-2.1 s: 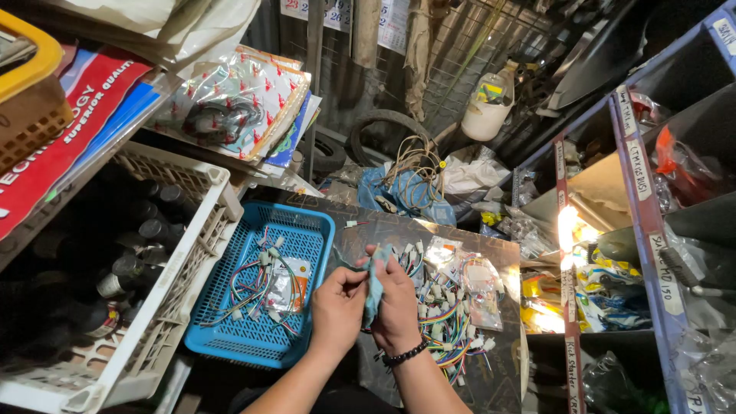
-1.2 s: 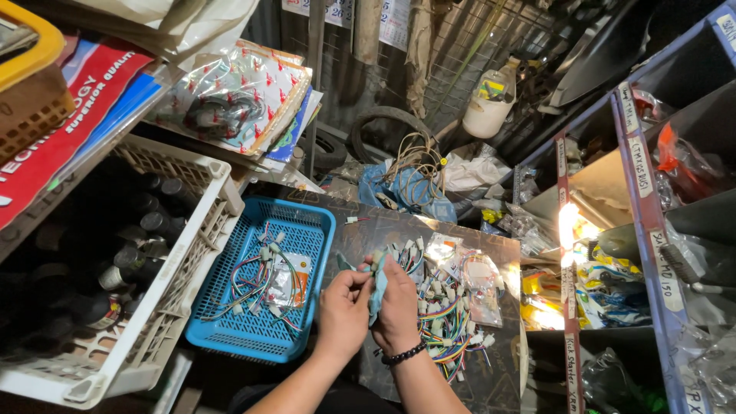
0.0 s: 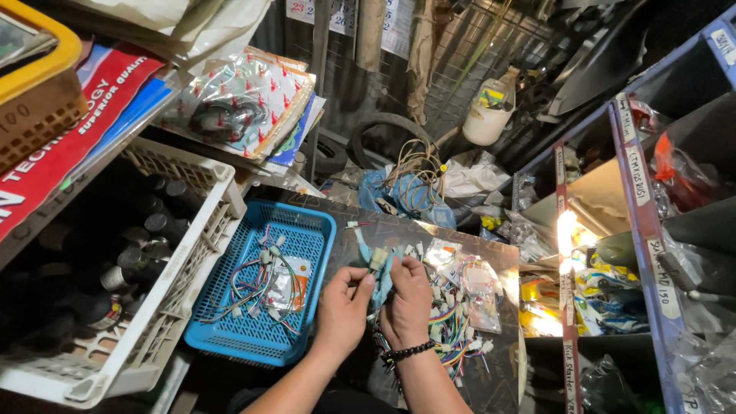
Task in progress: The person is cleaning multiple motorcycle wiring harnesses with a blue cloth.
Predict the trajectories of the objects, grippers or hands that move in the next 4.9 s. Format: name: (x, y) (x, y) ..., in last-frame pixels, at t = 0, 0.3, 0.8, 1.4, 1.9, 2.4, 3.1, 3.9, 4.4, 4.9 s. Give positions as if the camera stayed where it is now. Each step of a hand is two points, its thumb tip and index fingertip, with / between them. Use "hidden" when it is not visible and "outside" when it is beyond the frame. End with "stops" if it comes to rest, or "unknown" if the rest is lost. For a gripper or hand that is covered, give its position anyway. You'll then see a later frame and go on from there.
blue cloth: (381, 279) (383, 269) (371, 266) (370, 263) (386, 267) (378, 270) (370, 268) (377, 267) (381, 279) (390, 282)
multicolored wiring harness with white connectors: (374, 274) (378, 278) (373, 274) (378, 277) (384, 280) (383, 276) (384, 275) (388, 270) (389, 272) (389, 275)
left hand: (369, 284)/(370, 278) (376, 290)/(377, 283) (369, 287)/(372, 281) (374, 290)/(375, 296) (379, 295)/(383, 296) (373, 291)/(377, 295) (370, 292)/(372, 297) (370, 292)/(376, 295) (376, 298)/(382, 302) (383, 299)/(388, 300)
right hand: (399, 263)/(400, 259) (406, 265)/(401, 260) (382, 274)/(370, 267) (386, 272)/(378, 269) (402, 267)/(391, 263) (387, 272)/(381, 271) (389, 273)/(378, 271) (388, 271)/(377, 268) (399, 266)/(381, 270) (399, 271)/(390, 273)

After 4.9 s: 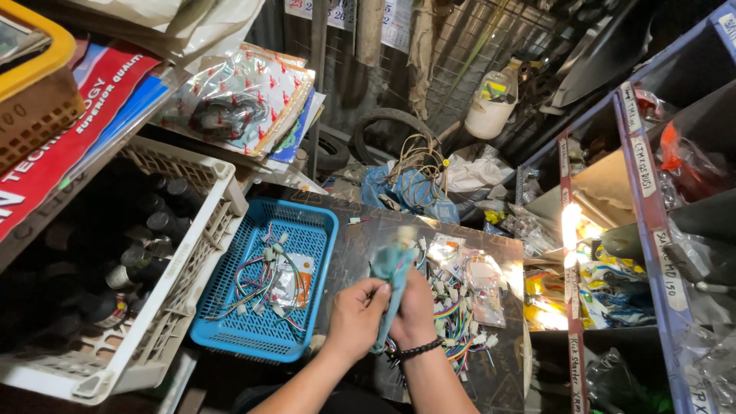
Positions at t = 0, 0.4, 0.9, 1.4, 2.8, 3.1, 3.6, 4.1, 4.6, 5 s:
blue cloth: (392, 276) (384, 270) (385, 272) (392, 273) (363, 260) (370, 262) (370, 261) (366, 263) (382, 255) (386, 262)
multicolored wiring harness with white connectors: (391, 269) (391, 263) (390, 269) (395, 279) (387, 262) (386, 261) (396, 265) (397, 267) (386, 256) (375, 251)
left hand: (385, 293)/(390, 294) (380, 289)/(388, 288) (379, 292)/(389, 292) (388, 299)/(395, 299) (379, 276)/(384, 283) (381, 277)/(388, 275) (392, 283)/(395, 286) (395, 285)/(402, 285) (383, 272)/(392, 269) (373, 267)/(378, 262)
right hand: (401, 265)/(392, 266) (397, 263)/(387, 261) (419, 257)/(397, 259) (428, 255)/(407, 265) (390, 270)/(385, 258) (391, 268)/(385, 260) (408, 260)/(396, 263) (414, 248)/(400, 267) (410, 254)/(391, 254) (411, 251)/(389, 246)

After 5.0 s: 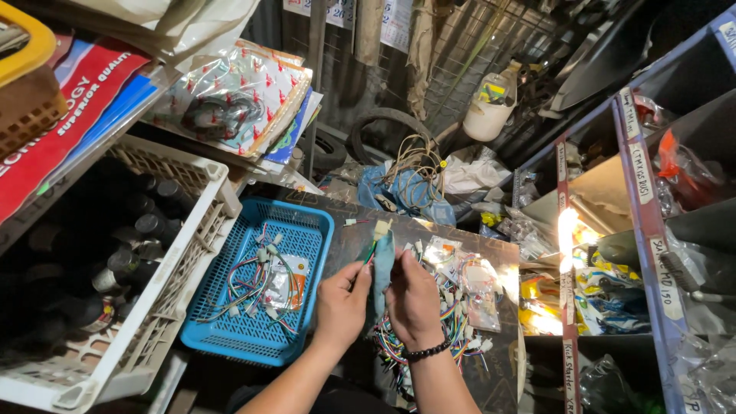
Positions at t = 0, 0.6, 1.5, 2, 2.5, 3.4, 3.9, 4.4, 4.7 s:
blue cloth: (382, 267) (383, 259) (387, 268) (381, 290) (373, 280) (349, 273) (343, 276) (318, 269) (321, 269)
multicolored wiring harness with white connectors: (371, 255) (384, 258) (387, 269) (383, 273) (378, 276) (356, 258) (346, 256) (310, 258) (314, 265)
left hand: (369, 271)/(374, 266) (373, 271)/(382, 267) (386, 285)/(384, 291) (377, 291)/(378, 286) (367, 299)/(366, 304) (343, 281)/(344, 278) (332, 283)/(329, 274) (309, 282)/(305, 273) (311, 281)/(308, 273)
right hand: (408, 255)/(385, 251) (401, 260)/(386, 258) (402, 263)/(393, 267) (391, 272)/(383, 274) (378, 277)/(382, 290) (358, 268)/(349, 273) (349, 266)/(345, 276) (321, 265)/(314, 270) (324, 265)/(318, 268)

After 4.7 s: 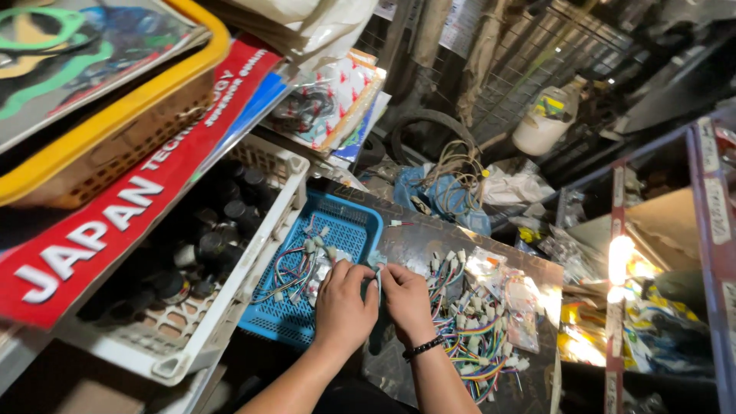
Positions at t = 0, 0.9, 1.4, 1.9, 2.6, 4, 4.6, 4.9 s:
blue cloth: (377, 274) (483, 349) (506, 363) (510, 352) (490, 336) (504, 293) (404, 267) (369, 275)
multicolored wiring harness with white connectors: (374, 270) (491, 332) (512, 331) (516, 321) (499, 302) (497, 270) (394, 252) (359, 260)
left hand: (373, 287)/(369, 278) (488, 346)/(489, 335) (511, 349)/(512, 332) (516, 335)/(513, 323) (504, 312)/(502, 302) (496, 276)/(494, 274) (392, 259)/(392, 259) (357, 267)/(357, 265)
right hand: (382, 271)/(374, 272) (500, 341)/(485, 336) (524, 359)/(511, 354) (531, 341)/(521, 340) (506, 324)/(500, 328) (516, 279)/(509, 282) (409, 253)/(406, 264) (371, 253)/(367, 264)

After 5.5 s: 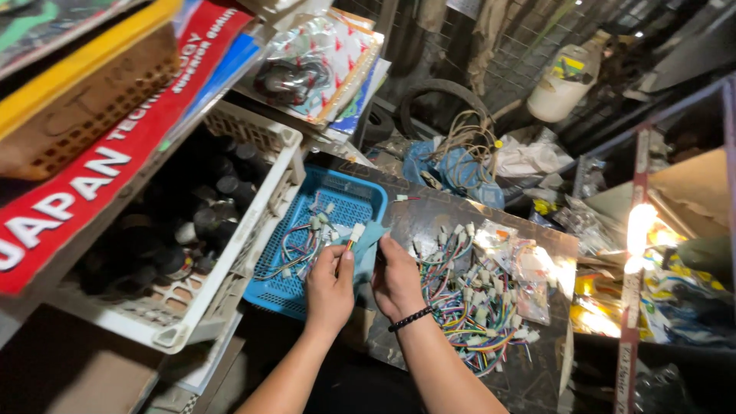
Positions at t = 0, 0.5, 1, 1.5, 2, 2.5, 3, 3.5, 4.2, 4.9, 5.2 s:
blue cloth: (367, 245) (373, 254) (384, 241) (398, 231) (397, 237) (399, 236) (406, 254) (406, 249) (402, 242) (398, 251) (399, 254)
multicolored wiring harness with white connectors: (350, 245) (374, 276) (380, 260) (393, 251) (394, 253) (396, 251) (391, 245) (390, 247) (388, 257) (385, 262) (386, 266)
left hand: (348, 257)/(351, 253) (384, 280)/(385, 277) (386, 260)/(390, 266) (398, 255)/(405, 262) (398, 253)/(405, 262) (401, 252)/(408, 265) (383, 245)/(400, 254) (396, 250)/(399, 254) (399, 253)/(402, 257) (393, 257)/(399, 266) (395, 260)/(399, 267)
right hand: (383, 232)/(374, 236) (394, 237)/(386, 254) (405, 229)/(392, 238) (416, 226)/(405, 231) (409, 228)/(401, 233) (425, 217)/(406, 227) (431, 225)/(410, 232) (419, 241)/(413, 242) (412, 244)/(404, 239) (405, 237)/(398, 244) (407, 233)/(397, 245)

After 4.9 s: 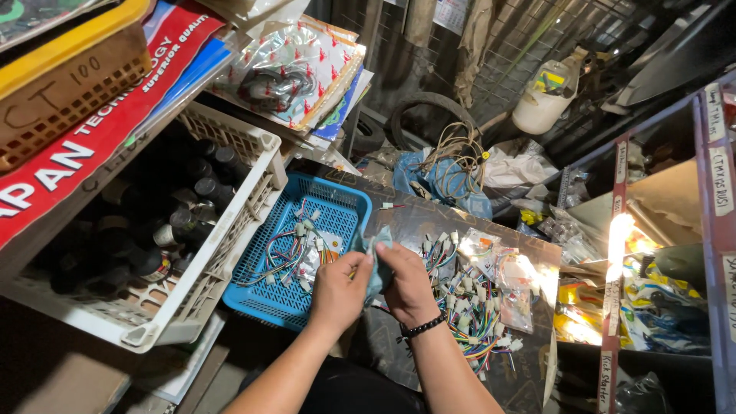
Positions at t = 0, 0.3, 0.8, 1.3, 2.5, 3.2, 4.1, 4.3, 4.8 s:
blue cloth: (373, 255) (375, 259) (389, 251) (412, 265) (423, 257) (426, 259) (436, 260) stops
multicolored wiring harness with white connectors: (360, 267) (362, 270) (370, 267) (399, 261) (407, 260) (414, 264) (419, 273) (422, 270) (425, 266)
left hand: (368, 261)/(375, 270) (370, 265)/(374, 272) (378, 266)/(376, 261) (401, 259)/(405, 265) (406, 260)/(410, 273) (410, 268)/(416, 277) (420, 274)/(427, 280) stops
right hand: (380, 242)/(373, 248) (383, 238)/(373, 250) (385, 243)/(382, 243) (417, 247)/(408, 255) (432, 241)/(425, 246) (436, 242)/(430, 251) (445, 249)/(441, 261) (447, 245)/(440, 256) (460, 250)/(442, 255)

